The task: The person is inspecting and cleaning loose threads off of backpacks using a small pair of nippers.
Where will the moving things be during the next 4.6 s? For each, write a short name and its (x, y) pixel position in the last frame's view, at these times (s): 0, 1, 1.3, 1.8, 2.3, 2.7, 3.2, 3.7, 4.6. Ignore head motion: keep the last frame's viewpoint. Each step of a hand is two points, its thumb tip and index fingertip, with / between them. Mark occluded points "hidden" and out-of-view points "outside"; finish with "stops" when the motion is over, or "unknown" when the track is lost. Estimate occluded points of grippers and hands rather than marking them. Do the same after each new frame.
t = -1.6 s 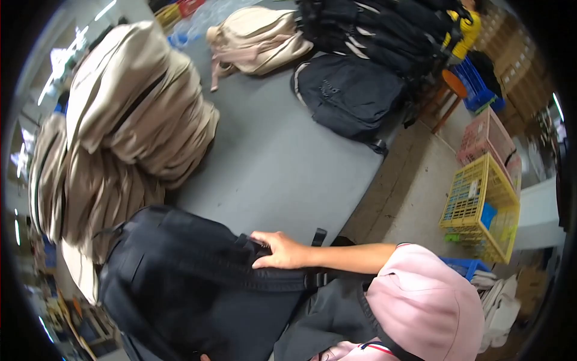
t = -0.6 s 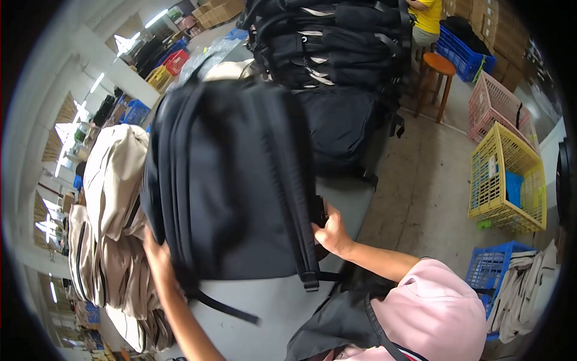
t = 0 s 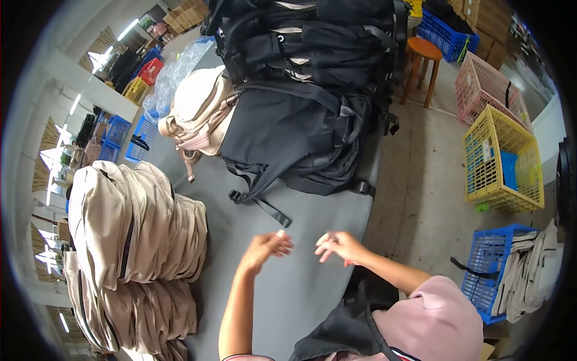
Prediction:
black backpack with beige lining: outside outside outside outside outside outside outside outside (285, 331)
thread nippers with orange loop: (343, 257) (378, 162) (373, 165) (378, 179) (308, 238) (285, 320) (267, 320) (253, 280) hidden
left hand: (283, 232)/(286, 235) (277, 158)/(257, 160) (245, 159)/(243, 171) (254, 142)/(258, 139) (247, 328)/(232, 325) outside outside outside (220, 332)/(212, 327)
right hand: (323, 242)/(320, 247) (365, 159)/(375, 159) (361, 159)/(370, 160) (365, 173)/(370, 176) (297, 244)/(302, 246) (281, 326)/(285, 325) (261, 325)/(268, 325) (230, 270)/(230, 270) (234, 296)/(233, 289)

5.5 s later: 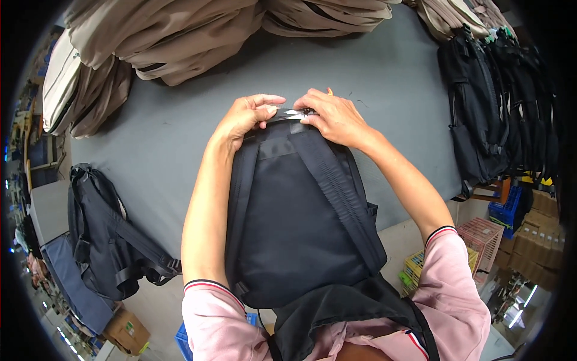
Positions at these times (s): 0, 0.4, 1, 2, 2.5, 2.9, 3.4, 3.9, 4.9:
thread nippers with orange loop: (301, 114) (300, 113) (298, 107) (289, 119) (286, 119) (283, 120) (293, 100) (258, 103) (264, 109)
left hand: (279, 111)/(284, 102) (274, 112)/(280, 103) (269, 99)/(272, 105) (273, 107)/(271, 108) (273, 107)/(271, 105) (273, 107)/(271, 106) (249, 94)/(263, 96) (240, 133)/(238, 118) (243, 132)/(239, 115)
right hand: (305, 118)/(301, 108) (308, 116)/(301, 107) (285, 121)/(285, 120) (298, 122)/(292, 112) (298, 121)/(292, 112) (296, 120)/(288, 113) (290, 112)/(286, 101) (262, 111)/(258, 98) (270, 114)/(267, 105)

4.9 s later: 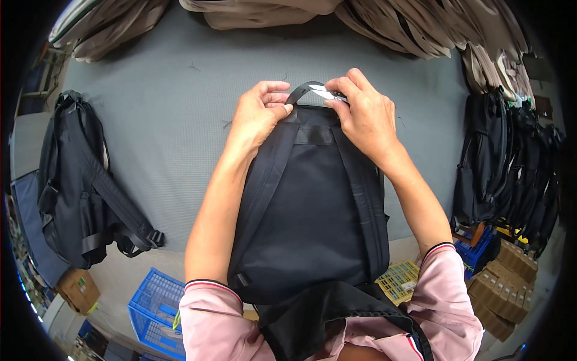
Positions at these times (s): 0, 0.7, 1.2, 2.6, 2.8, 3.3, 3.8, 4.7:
thread nippers with orange loop: (328, 93) (322, 82) (316, 82) (312, 96) (310, 97) (310, 96) (308, 80) (302, 107)
left hand: (289, 107)/(288, 87) (285, 102)/(287, 95) (296, 97)/(294, 98) (292, 109)/(288, 108) (291, 110)/(286, 107) (293, 110)/(287, 108) (292, 111)/(281, 105) (292, 115)/(293, 110)
right hand: (333, 100)/(334, 90) (315, 93)/(313, 80) (311, 96)/(316, 100) (322, 100)/(321, 93) (326, 101)/(321, 95) (326, 103)/(320, 95) (310, 90)/(309, 81) (321, 108)/(316, 104)

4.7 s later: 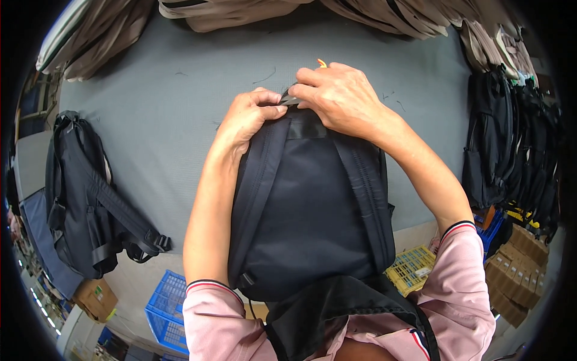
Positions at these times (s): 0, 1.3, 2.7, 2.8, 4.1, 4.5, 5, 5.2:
black backpack with beige lining: (312, 203) (313, 202) (316, 203) (316, 205) (310, 209) (315, 211) (310, 213) (309, 216)
thread nippers with orange loop: (292, 101) (305, 89) (340, 90) (337, 90) (362, 161) (377, 159) (267, 100) (262, 103)
left hand: (284, 110)/(284, 104) (283, 109)/(271, 87) (297, 83)/(294, 79) (304, 81)/(300, 76) (266, 198)/(259, 206) (254, 176)/(231, 182) (280, 149)/(254, 154) (274, 161)/(258, 167)
right hand: (312, 101)/(306, 96) (312, 96)/(311, 83) (335, 93)/(336, 94) (332, 95)/(333, 95) (351, 167)/(363, 157) (363, 164)/(370, 150) (266, 108)/(270, 105) (260, 116)/(267, 112)

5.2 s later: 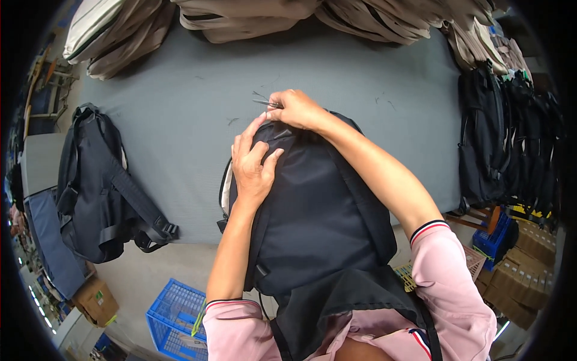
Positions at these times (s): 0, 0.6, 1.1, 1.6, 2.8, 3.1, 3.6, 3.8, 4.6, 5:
black backpack with beige lining: (311, 203) (308, 195) (309, 194) (339, 199) (338, 216) (339, 215) (334, 211) (337, 208) (349, 199) (334, 190)
thread nippers with orange loop: (270, 104) (298, 118) (302, 134) (369, 227) (379, 236) (372, 240) (357, 250) (402, 205) (389, 162) (382, 171)
left hand: (279, 151)/(265, 154) (272, 137)/(262, 141) (285, 113)/(276, 126) (343, 190)/(349, 184) (355, 218)/(356, 193) (354, 219)/(355, 192) (347, 216)/(350, 192) (343, 210)/(347, 186) (349, 129)/(365, 105) (335, 107)/(331, 115)
right hand: (268, 115)/(274, 112) (286, 123)/(293, 114) (280, 143)/(296, 134) (355, 232)/(368, 208) (390, 238)/(387, 223) (388, 240)/(387, 229) (362, 238)/(360, 229) (384, 202)/(387, 194) (372, 171)/(367, 142) (364, 177)/(362, 144)

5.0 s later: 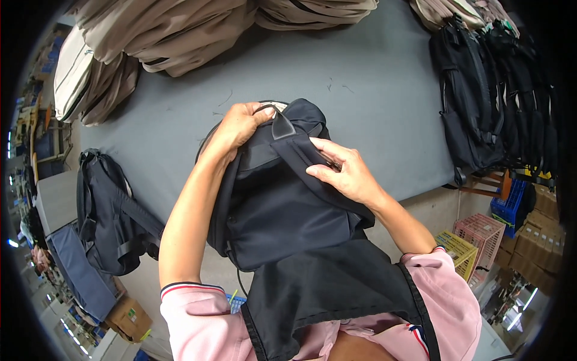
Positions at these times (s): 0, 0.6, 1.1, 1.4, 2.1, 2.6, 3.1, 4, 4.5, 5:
black backpack with beige lining: (287, 188) (274, 181) (269, 183) (261, 178) (253, 191) (245, 198) (248, 199) (249, 191) (251, 188) (253, 186)
thread nippers with orange loop: (330, 162) (371, 171) (297, 94) (297, 109) (223, 144) (273, 186) (262, 208) (274, 203) (270, 206) (278, 205)
left hand: (275, 112)/(275, 119) (222, 217)/(210, 203) (189, 115)/(192, 117) (188, 122)/(194, 130) (249, 201)/(233, 188) (238, 220)/(231, 204) (259, 225)/(243, 209) (267, 222)/(245, 206) (267, 220)/(246, 205) (258, 223)/(247, 204)
right hand: (308, 172)/(308, 139) (355, 185)/(356, 169) (280, 106)/(287, 103) (280, 111)/(282, 91) (216, 163)/(219, 154) (273, 193)/(262, 175) (276, 207)/(259, 198) (280, 206)/(268, 194) (277, 213)/(266, 193) (272, 218)/(269, 196)

